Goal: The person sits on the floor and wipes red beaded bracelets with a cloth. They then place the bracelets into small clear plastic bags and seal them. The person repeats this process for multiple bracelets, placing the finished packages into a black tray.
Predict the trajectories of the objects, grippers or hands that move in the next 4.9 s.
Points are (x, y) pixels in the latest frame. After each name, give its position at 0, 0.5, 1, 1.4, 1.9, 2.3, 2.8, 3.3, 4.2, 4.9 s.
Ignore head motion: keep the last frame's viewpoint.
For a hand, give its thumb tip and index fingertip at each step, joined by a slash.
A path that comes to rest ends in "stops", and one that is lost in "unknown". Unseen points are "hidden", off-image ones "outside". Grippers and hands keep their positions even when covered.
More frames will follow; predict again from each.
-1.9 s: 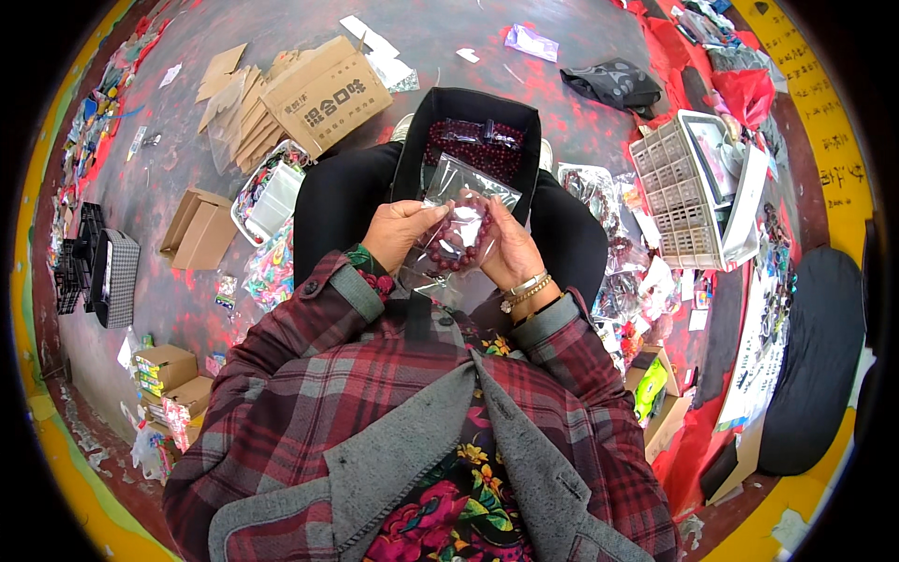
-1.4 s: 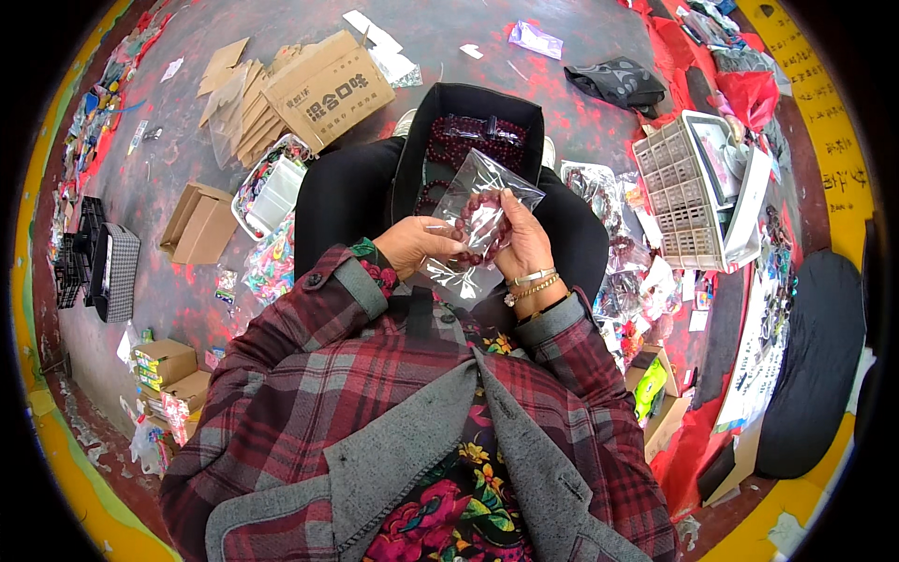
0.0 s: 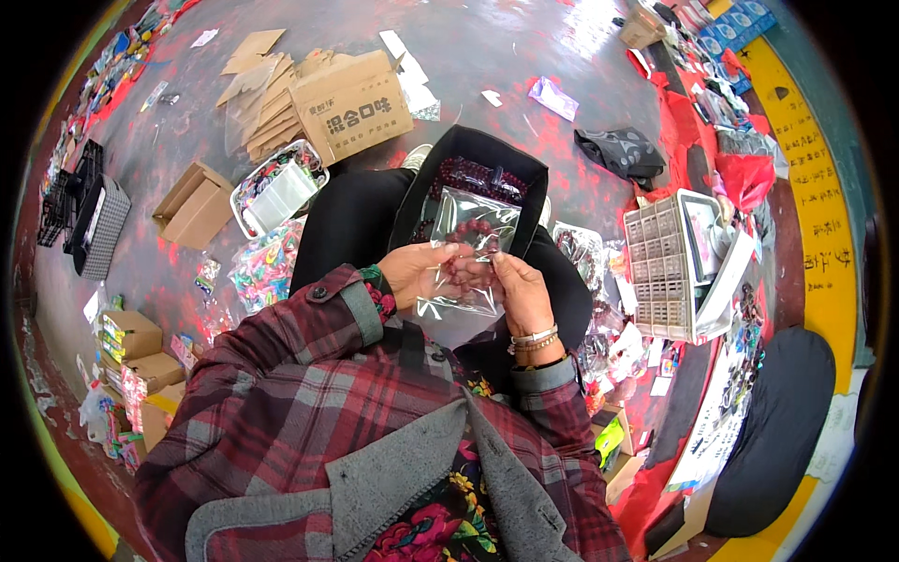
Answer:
red bead bracelet in a clear bag: (471, 253) (458, 243) (457, 248) (456, 252) (453, 245) (439, 221) (445, 227) (448, 230) (458, 232) (463, 254)
left hand: (450, 247)/(469, 253) (442, 241)/(462, 237) (441, 244)/(458, 242) (442, 241)/(467, 243) (440, 238)/(461, 237) (422, 212)/(440, 207) (422, 213)/(439, 205) (415, 210)/(433, 203) (402, 199)/(430, 198) (413, 207)/(434, 219)
right hand: (500, 257)/(485, 258) (491, 260)/(488, 264) (485, 263)/(482, 268) (487, 255)/(484, 261) (493, 249)/(484, 252) (466, 259)/(457, 260) (470, 265)/(466, 268) (475, 264)/(467, 268) (488, 265)/(479, 271) (506, 275)/(499, 277)

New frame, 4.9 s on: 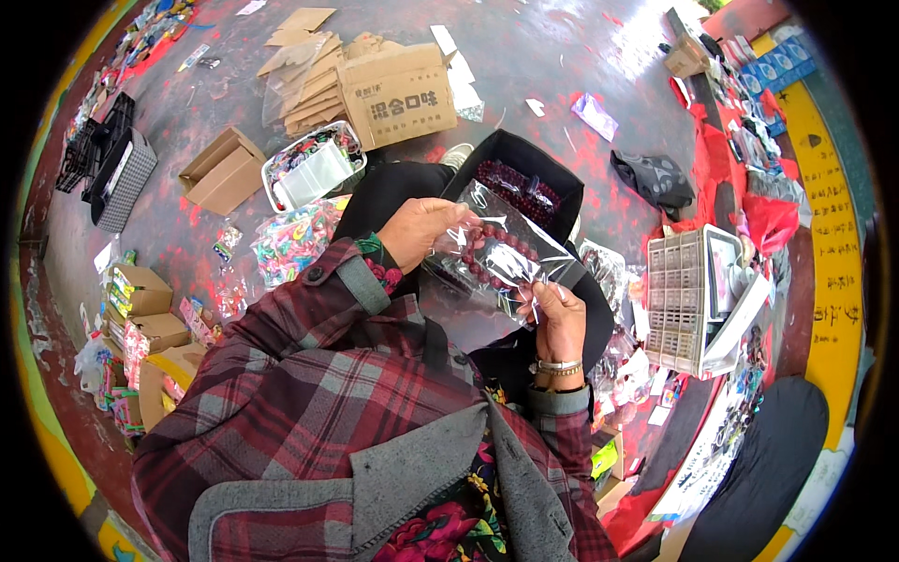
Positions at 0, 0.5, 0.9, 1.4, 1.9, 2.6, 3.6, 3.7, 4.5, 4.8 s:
red bead bracelet in a clear bag: (501, 259) (503, 272) (498, 274) (526, 265) (529, 260) (532, 247) (513, 267) (519, 273) (613, 337) (607, 334)
left hand: (461, 205)/(477, 220) (465, 207)/(476, 224) (463, 208)/(475, 219) (468, 209)/(489, 244) (477, 239)/(489, 247) (463, 231)/(499, 206) (501, 267)/(520, 251) (511, 270)/(529, 255) (467, 189)/(475, 192) (472, 192)/(479, 195)
right hand: (539, 286)/(532, 287) (542, 297)/(535, 300) (540, 297)/(532, 304) (566, 292)/(558, 293) (570, 290)/(560, 294) (569, 289)/(559, 289) (536, 291)/(523, 276) (538, 292)/(526, 283) (603, 336)/(605, 343) (603, 330)/(606, 341)

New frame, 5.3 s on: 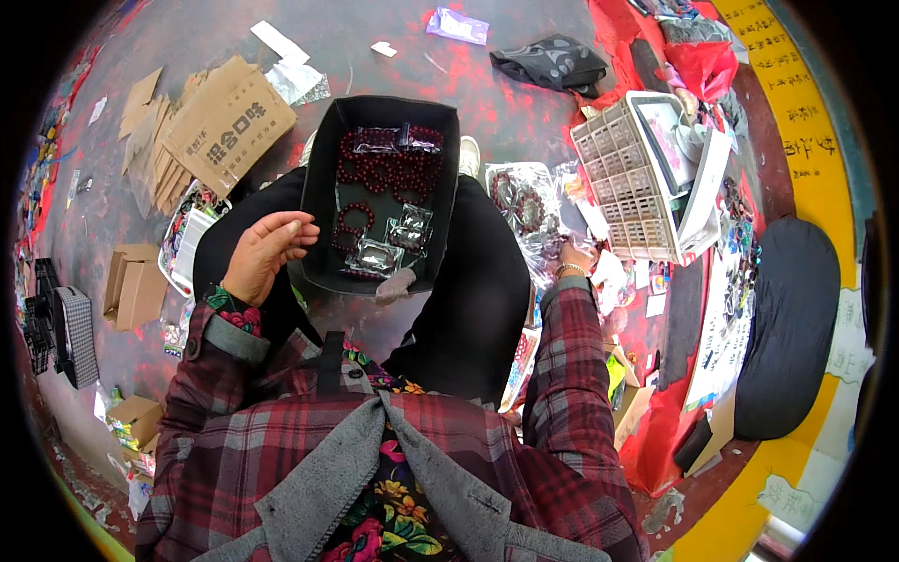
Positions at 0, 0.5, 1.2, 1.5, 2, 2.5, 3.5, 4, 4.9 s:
stack of clear plastic bags: (190, 246) (190, 246) (190, 246) (190, 246) (190, 246) (200, 245) (201, 236) (132, 293) (209, 306)
left hand: (294, 221)/(308, 215) (284, 213)/(293, 245) (226, 298)/(232, 281) (226, 280)/(234, 279) (200, 282)/(201, 281) (209, 268)/(213, 268) (207, 250)/(204, 255) (158, 281)/(159, 271) (255, 308)/(265, 298)
right hand: (565, 243)/(571, 253) (535, 236)/(537, 241) (385, 344)/(391, 340) (387, 338)/(399, 336) (404, 337)/(409, 334) (400, 338)/(407, 331) (392, 336)/(398, 333) (395, 327)/(401, 324) (394, 324)/(397, 321)

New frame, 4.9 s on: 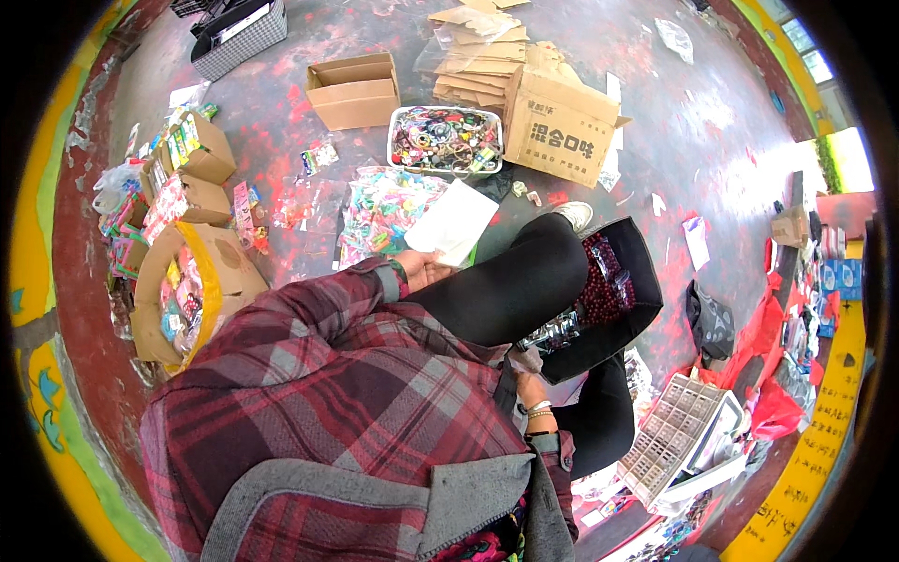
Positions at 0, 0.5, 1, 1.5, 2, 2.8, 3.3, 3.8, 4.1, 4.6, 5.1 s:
stack of clear plastic bags: (452, 222) (557, 203) (511, 330) (508, 328) (510, 324) (514, 338) (518, 339) (504, 322) (505, 321) (504, 312) (518, 306)
single empty clear plastic bag: hidden hidden hidden hidden hidden hidden hidden (455, 263) (418, 242) (384, 270) (367, 299)
left hand: (437, 248)/(446, 249) (446, 212)/(468, 198) (461, 275)/(448, 267) (466, 267)/(454, 260) (459, 269)/(455, 267) (457, 263)/(457, 257) (463, 252)/(464, 257) (437, 222)/(437, 226) (376, 183)/(379, 181) (432, 230)/(436, 243) (459, 273)/(468, 268)
right hand: (510, 375)/(509, 373) (627, 329)/(609, 293) (535, 354)/(534, 331) (533, 350)/(533, 327) (534, 347)/(532, 328) (532, 347)/(528, 331) (533, 346)/(526, 330) (533, 344)/(523, 329) (532, 345)/(524, 328) (539, 339)/(536, 321) (561, 320)/(557, 305)

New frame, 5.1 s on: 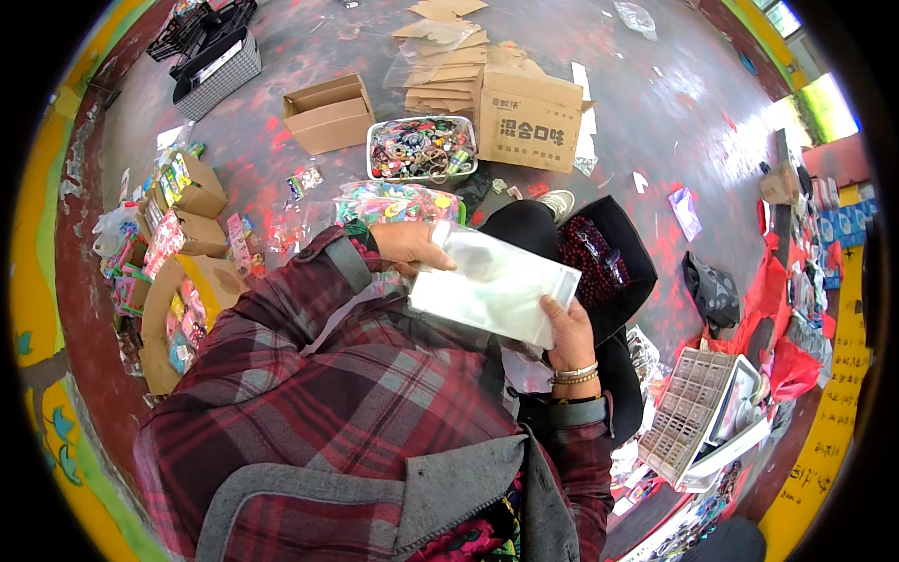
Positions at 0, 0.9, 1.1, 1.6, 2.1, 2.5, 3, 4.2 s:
stack of clear plastic bags: (494, 284) (415, 122) (415, 146) (422, 141) stops
single empty clear plastic bag: (358, 302) hidden hidden hidden (499, 194) (550, 307) (551, 302) (474, 254)
left hand: (442, 267)/(452, 262) (404, 135)/(409, 140) (404, 156)/(410, 161) (378, 148)/(401, 161) (467, 117)/(511, 182) (554, 235)/(560, 296) (539, 268)/(542, 270) (430, 239)/(431, 238)
right hand: (547, 298)/(542, 285) (546, 333)/(535, 330) (536, 331)/(525, 330) (535, 332)/(525, 330) (581, 323)/(556, 315) (601, 344)/(561, 323) (594, 337)/(584, 326) (597, 337)/(590, 329)

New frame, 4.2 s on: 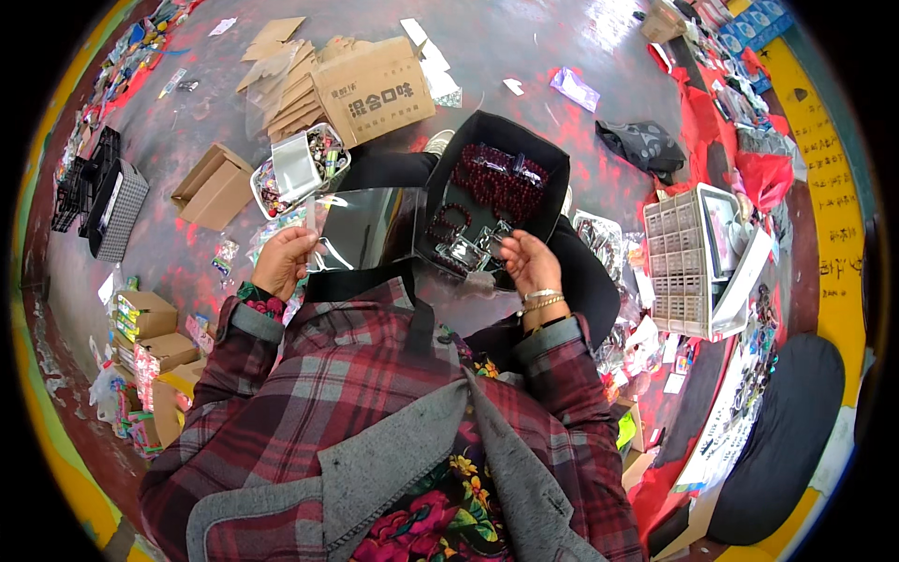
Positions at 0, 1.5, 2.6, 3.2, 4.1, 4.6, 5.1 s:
red bead bracelet: (454, 218) (454, 218) (505, 221) (455, 241) (449, 251) (459, 269) (450, 295)
second red bead bracelet: hidden (468, 231) (516, 198) (473, 233) hidden hidden (445, 230)
grey wiping cloth: (480, 280) (480, 280) (480, 280) (483, 279) (486, 279) (484, 242) (475, 299)
left hand: (312, 237)/(315, 237) (283, 224)/(291, 238) (291, 232)/(297, 236) (456, 230)/(471, 243) (442, 218)/(463, 248) (466, 278)/(463, 291) (464, 257)/(466, 290)
right hand: (526, 238)/(516, 234) (475, 244)/(471, 236) (535, 220)/(522, 204) (452, 272)/(459, 251) (498, 260)/(498, 258) (497, 275)/(487, 245) (479, 262)/(477, 245)

